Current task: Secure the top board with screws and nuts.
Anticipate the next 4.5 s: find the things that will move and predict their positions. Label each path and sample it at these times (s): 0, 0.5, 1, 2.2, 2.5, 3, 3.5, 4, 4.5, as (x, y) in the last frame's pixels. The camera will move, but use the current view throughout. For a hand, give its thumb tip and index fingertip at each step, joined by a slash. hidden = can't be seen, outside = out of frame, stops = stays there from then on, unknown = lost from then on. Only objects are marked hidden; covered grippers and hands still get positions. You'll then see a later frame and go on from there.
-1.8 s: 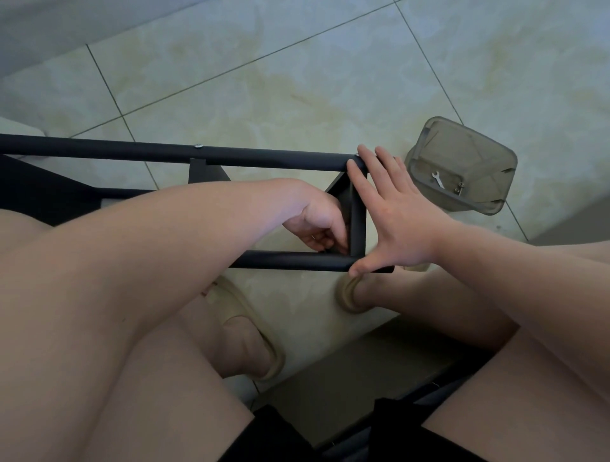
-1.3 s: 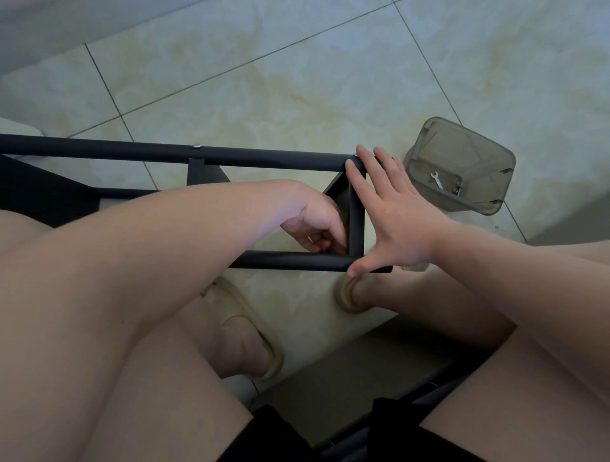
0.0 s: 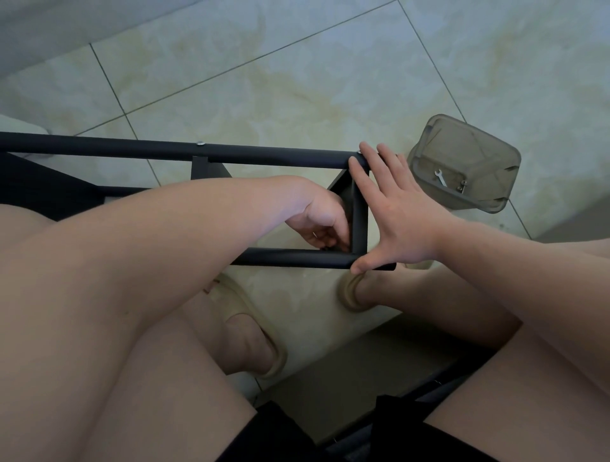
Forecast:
black metal shelf rack: (203, 170) (203, 168) (203, 169) (151, 110) (154, 67) (213, 105) (213, 131) (206, 99) (206, 99)
left hand: (344, 246)/(352, 244) (342, 243)/(350, 243) (342, 249)/(349, 246) (240, 98)/(242, 88) (247, 49)/(250, 38) (225, 15)/(226, 10) (221, 40)/(219, 27) (365, 72)/(360, 27) (428, 157)/(415, 133)
right hand: (346, 271)/(354, 158) (347, 272)/(354, 158) (347, 271)/(355, 157) (340, 107)/(339, 43) (335, 47)/outside (287, 15)/outside (273, 37)/(281, 7) (411, 73)/(425, 25) (463, 160)/(461, 147)

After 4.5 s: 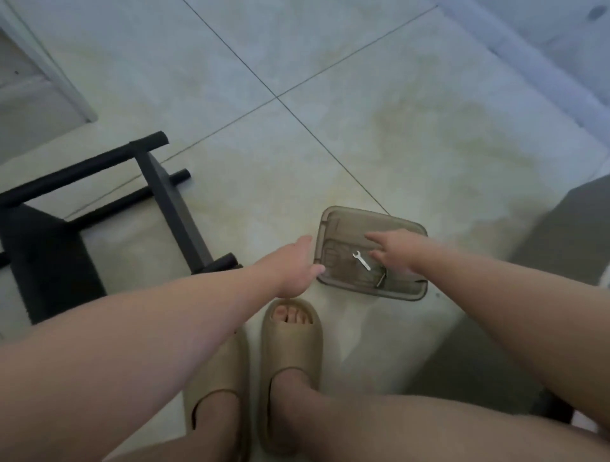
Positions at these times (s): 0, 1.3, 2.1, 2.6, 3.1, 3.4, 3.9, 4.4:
black metal shelf rack: (52, 267) (52, 267) (37, 266) (40, 271) (38, 270) (36, 271) stops
long silver screw: hidden (326, 221) (204, 245) (222, 272) (217, 276) (212, 282) (210, 284) (206, 282)
left hand: (323, 264)/(308, 235) (240, 226)/(231, 214) (193, 249)/(201, 265) (205, 260)/(205, 271) stops
right hand: (368, 250)/(366, 232) (331, 222)/(321, 220) (217, 249)/(208, 247) (233, 278)/(227, 273) (227, 284)/(220, 280) (222, 291)/(217, 287) (212, 290)/(212, 287) (212, 288)/(204, 284)

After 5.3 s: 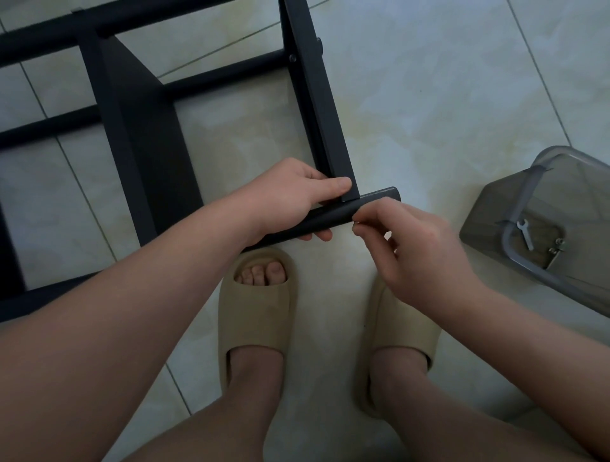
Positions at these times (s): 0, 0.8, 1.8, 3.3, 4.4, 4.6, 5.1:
black metal shelf rack: (139, 145) (141, 145) (145, 97) (145, 97) (134, 149) (154, 177) (159, 174)
left hand: (350, 181)/(345, 209) (347, 179)/(333, 193) (535, 235)/(506, 193) (502, 123)/(499, 160) (348, 191)/(326, 208) (351, 242)/(334, 251) (303, 236)/(333, 235)
right hand: (363, 224)/(363, 224) (359, 212)/(374, 215) (588, 255)/(590, 210) (590, 156)/(605, 133) (354, 253)/(369, 230) (361, 301)/(374, 265) (352, 294)/(335, 167)

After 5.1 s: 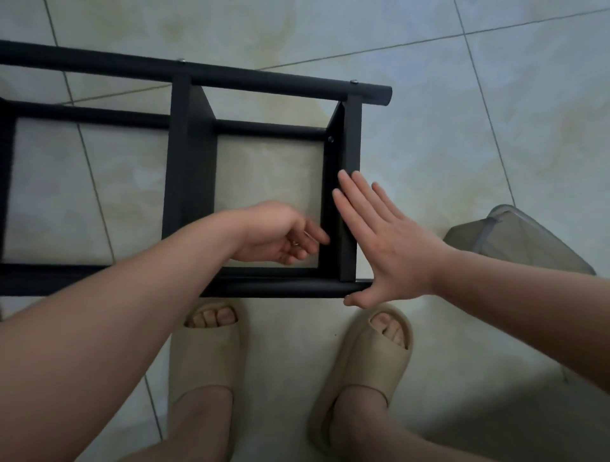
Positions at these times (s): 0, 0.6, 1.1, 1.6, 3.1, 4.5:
left hand: (300, 242)/(326, 246) (323, 238)/(324, 244) (321, 248)/(330, 245) (330, 259)/(334, 252) (335, 271)/(340, 270) (333, 270)/(340, 271)

